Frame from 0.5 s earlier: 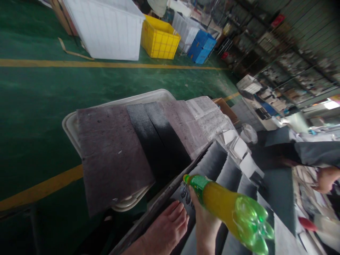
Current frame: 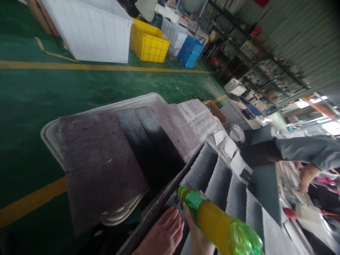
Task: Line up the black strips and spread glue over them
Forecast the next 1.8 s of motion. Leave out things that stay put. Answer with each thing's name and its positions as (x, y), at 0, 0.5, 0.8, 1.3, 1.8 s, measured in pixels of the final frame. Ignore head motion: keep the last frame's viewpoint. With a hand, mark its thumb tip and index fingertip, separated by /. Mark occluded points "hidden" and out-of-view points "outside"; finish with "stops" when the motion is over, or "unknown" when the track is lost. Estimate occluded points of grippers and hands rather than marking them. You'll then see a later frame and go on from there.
green plastic glue bottle: (219, 226) (237, 210) (222, 197) (226, 201) (232, 205)
left hand: (182, 237)/(183, 223) (181, 230)/(183, 223) (181, 229)/(184, 223) (183, 231)/(184, 223) (181, 228)/(184, 222)
right hand: (190, 205)/(202, 192) (199, 197)/(213, 188) (197, 186)/(209, 178) unknown

